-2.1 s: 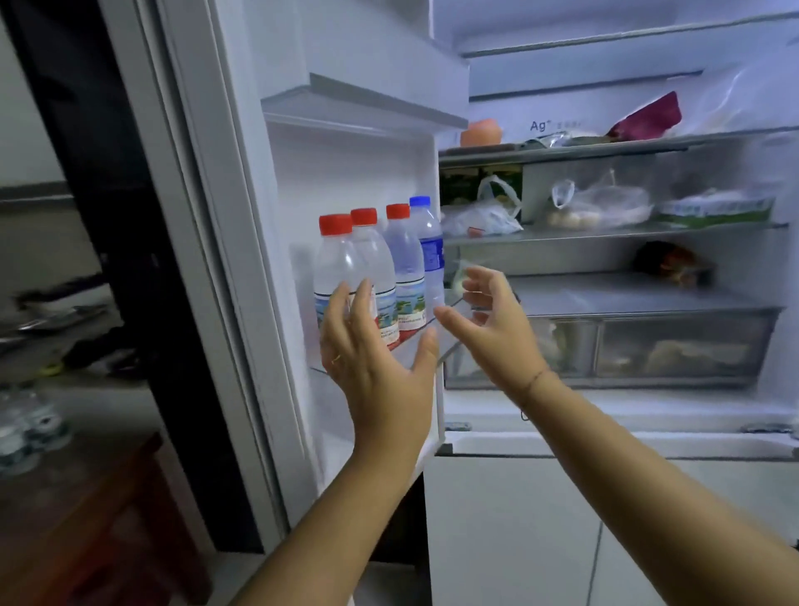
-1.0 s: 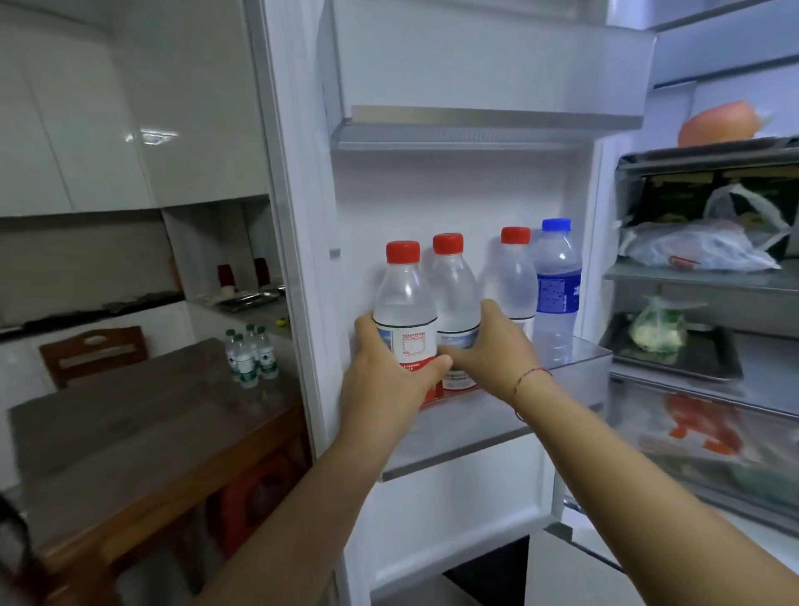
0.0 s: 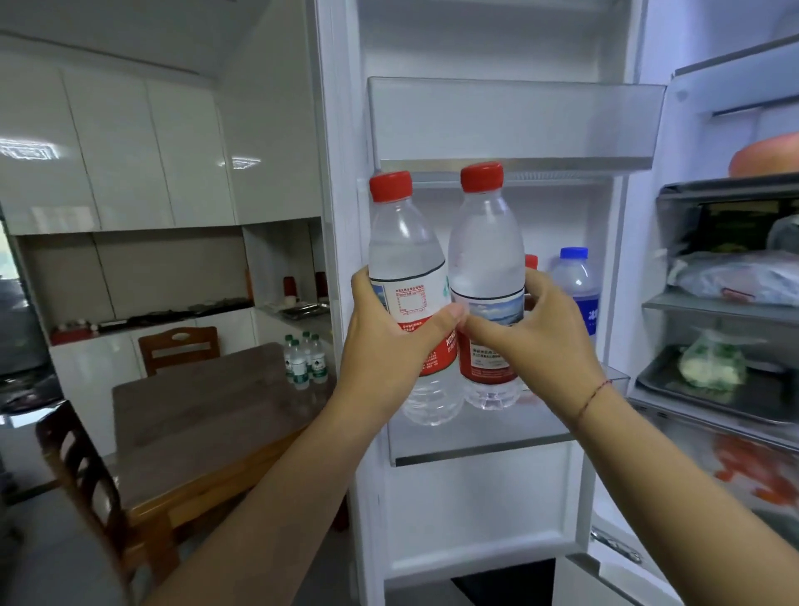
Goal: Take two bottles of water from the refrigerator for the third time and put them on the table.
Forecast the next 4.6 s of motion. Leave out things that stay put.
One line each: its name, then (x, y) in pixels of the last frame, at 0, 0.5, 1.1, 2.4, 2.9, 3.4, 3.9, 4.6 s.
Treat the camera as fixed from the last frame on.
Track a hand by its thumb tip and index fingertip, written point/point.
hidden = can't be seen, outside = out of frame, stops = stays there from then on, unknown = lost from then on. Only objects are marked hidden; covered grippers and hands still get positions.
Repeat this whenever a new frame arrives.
red-capped water bottle: (413, 300) (225, 429) (110, 445) (271, 374) (298, 367) (307, 369) stops
red-capped water bottle: (487, 287) (308, 420) (156, 435) (298, 367) (321, 359) (329, 360) (327, 361) (325, 365)
left hand: (458, 306)/(399, 258) (275, 437)/(215, 384) (135, 456)/(100, 414) (275, 373)/(268, 365) (304, 363)/(297, 359) (315, 366)/(303, 361) (318, 364)/(305, 359) (308, 389)/(308, 388)
right hand: (450, 312)/(478, 274) (268, 466)/(305, 402) (121, 457)/(155, 421) (286, 372)/(302, 363) (311, 362)/(324, 355) (322, 364)/(329, 357) (320, 366)/(329, 357) (323, 382)/(337, 371)

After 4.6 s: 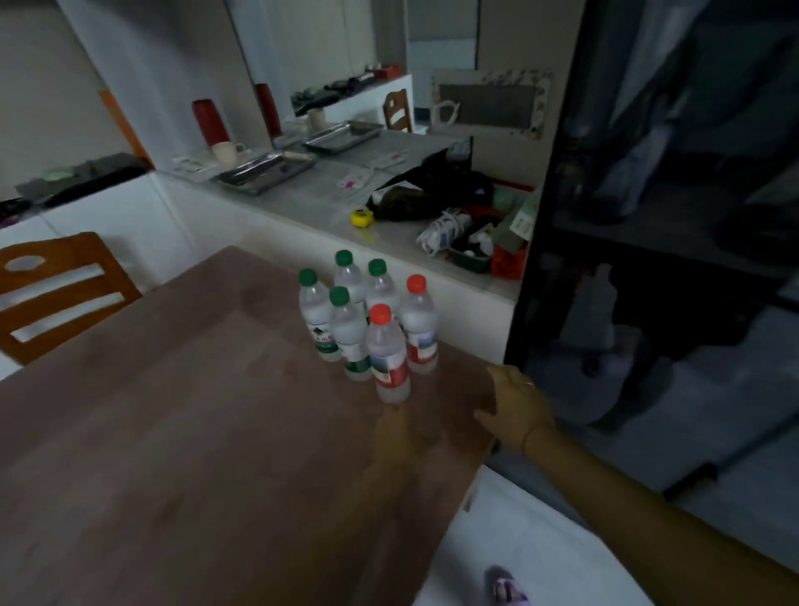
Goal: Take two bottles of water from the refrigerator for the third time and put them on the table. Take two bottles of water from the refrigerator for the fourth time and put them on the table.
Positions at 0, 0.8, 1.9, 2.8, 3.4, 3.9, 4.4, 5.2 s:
left hand: (433, 431)/(419, 415) outside unknown
right hand: (471, 411)/(484, 365) outside unknown

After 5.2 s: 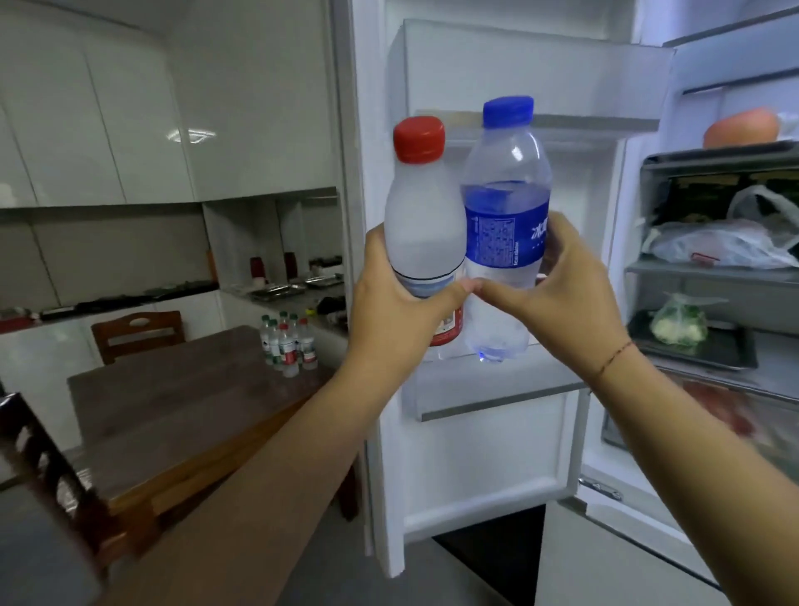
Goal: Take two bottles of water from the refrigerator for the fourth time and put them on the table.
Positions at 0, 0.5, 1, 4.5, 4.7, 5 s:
red-capped water bottle: (426, 240) (173, 393) (170, 433) (301, 355) stops
blue-capped water bottle: (504, 232) (224, 379) (229, 407) (317, 347) stops
left hand: (478, 275)/(412, 213) (193, 423)/(165, 366) (187, 439)/(173, 416) unknown
right hand: (466, 277)/(510, 213) (189, 415)/(232, 354) (208, 424)/(235, 391) (332, 346)/(350, 335) (339, 348)/(356, 339) (354, 357)/(376, 347)

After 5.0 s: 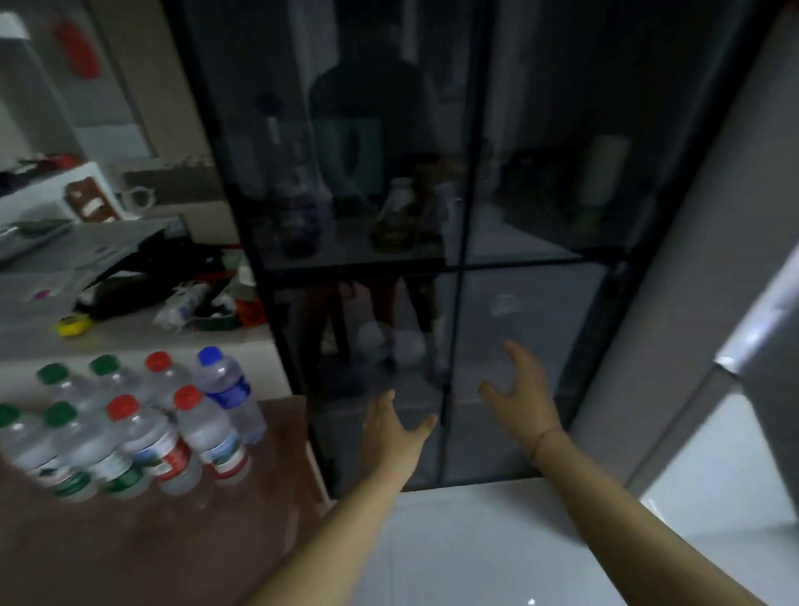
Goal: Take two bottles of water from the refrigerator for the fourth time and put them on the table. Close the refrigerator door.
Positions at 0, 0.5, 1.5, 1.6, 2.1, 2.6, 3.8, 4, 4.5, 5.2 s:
white left refrigerator door: (774, 362) (774, 362) outside outside outside outside outside outside outside outside
left hand: (435, 413)/(391, 388) (774, 444)/(690, 380) outside outside outside outside outside outside outside outside
right hand: (480, 383)/(503, 342) outside outside outside outside outside outside outside outside outside

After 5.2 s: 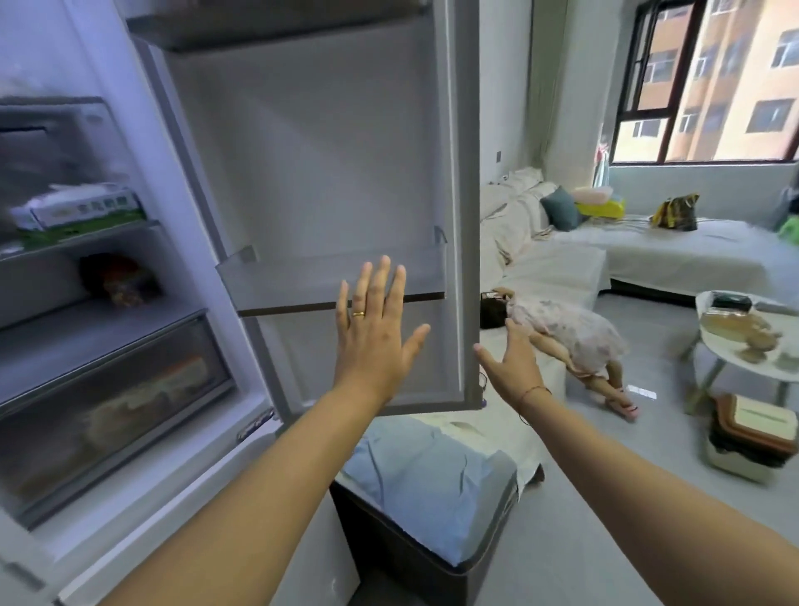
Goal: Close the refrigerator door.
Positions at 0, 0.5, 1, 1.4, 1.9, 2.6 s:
white right refrigerator door: (331, 187) (346, 192) (319, 226) (206, 286) (18, 295) (76, 272)
left hand: (422, 320)/(395, 264) (425, 281)/(398, 249) (346, 326)/(316, 295) (168, 431)/(101, 342) outside outside
right hand: (474, 344)/(507, 316) (457, 324)/(476, 298) (437, 370)/(455, 348) (274, 524)/(308, 477) (16, 590)/(113, 448) outside/(21, 421)

